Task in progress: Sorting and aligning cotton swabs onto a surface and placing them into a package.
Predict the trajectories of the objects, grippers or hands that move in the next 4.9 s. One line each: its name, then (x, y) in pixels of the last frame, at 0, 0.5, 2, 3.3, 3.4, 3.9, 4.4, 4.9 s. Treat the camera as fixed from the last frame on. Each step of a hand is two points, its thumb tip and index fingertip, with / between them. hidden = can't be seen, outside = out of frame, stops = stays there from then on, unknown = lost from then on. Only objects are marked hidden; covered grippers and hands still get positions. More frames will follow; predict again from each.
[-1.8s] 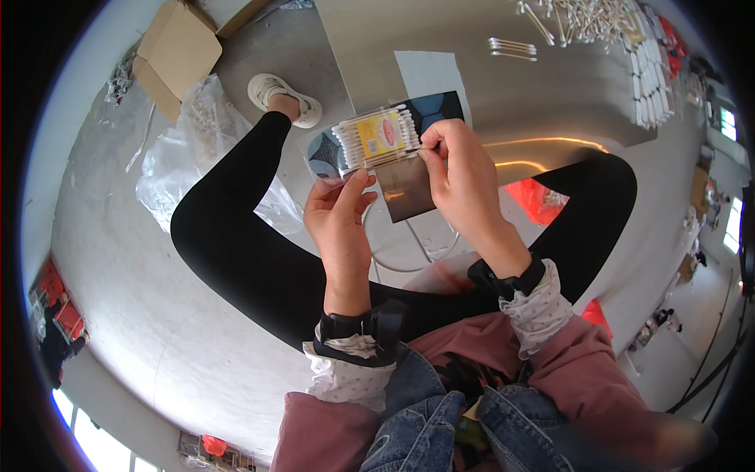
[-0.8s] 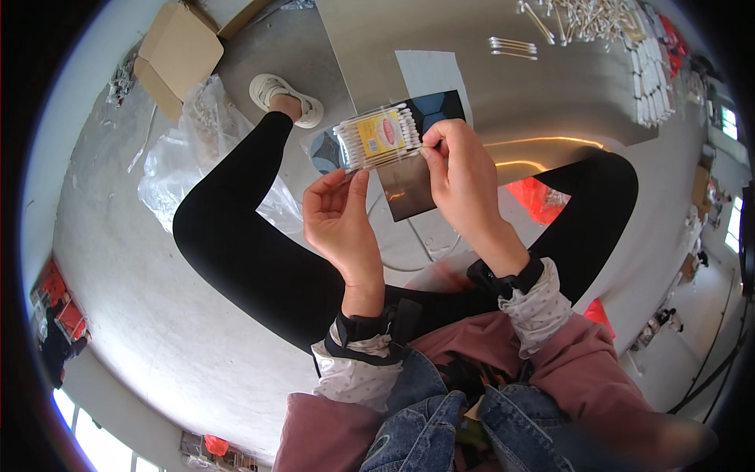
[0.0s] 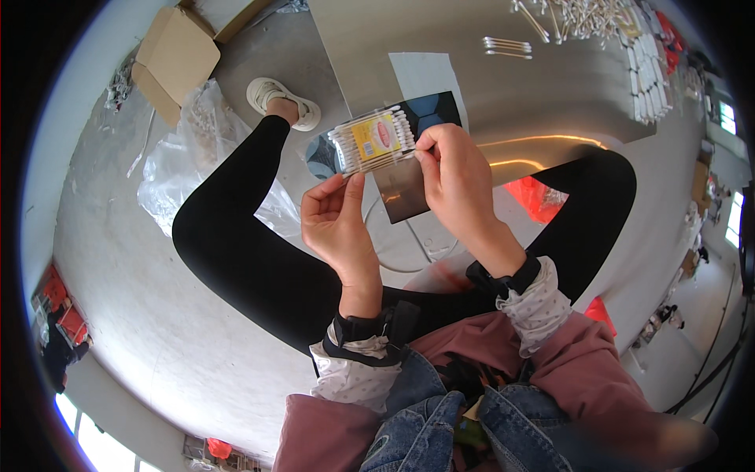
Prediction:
left hand: (356, 176)/(340, 176) (354, 177)/(338, 177) (353, 176)/(343, 173) (319, 108)/(329, 153) (310, 111)/(332, 153) (315, 110)/(338, 144) (323, 134)/(315, 154) (379, 176)/(367, 111)
right hand: (421, 150)/(427, 145) (421, 150)/(423, 146) (418, 150)/(425, 143) (418, 112)/(397, 75) (429, 111)/(402, 76) (405, 121)/(392, 77) (444, 105)/(403, 71) (446, 107)/(402, 72)

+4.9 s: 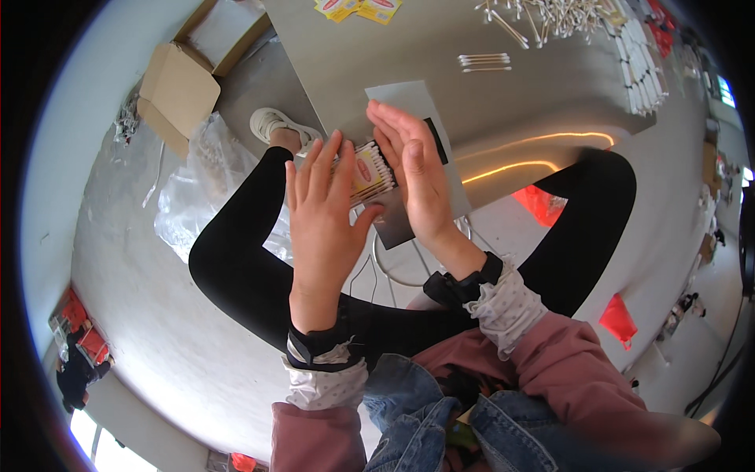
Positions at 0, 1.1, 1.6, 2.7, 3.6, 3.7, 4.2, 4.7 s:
clear cotton swab package with yellow label: (366, 172) (348, 179) stops
small bunch of cotton swabs: (485, 61) (514, 50) (500, 66) (483, 54) (493, 43) (494, 42) (483, 99) (485, 110)
left hand: (372, 205)/(353, 145) (475, 22)/(468, 11) (477, 69)/(474, 66) (450, 22)/(429, 5) (474, 58)/(480, 45) (471, 58)/(478, 49) (459, 123)/(467, 112) (472, 143)/(463, 88)
right hand: (420, 140)/(381, 105) (512, 66)/(515, 59) (505, 80)/(502, 71) (494, 71)/(484, 56) (491, 55)/(469, 30) (502, 48)/(483, 30) (508, 33)/(501, 24) (470, 62)/(469, 53)

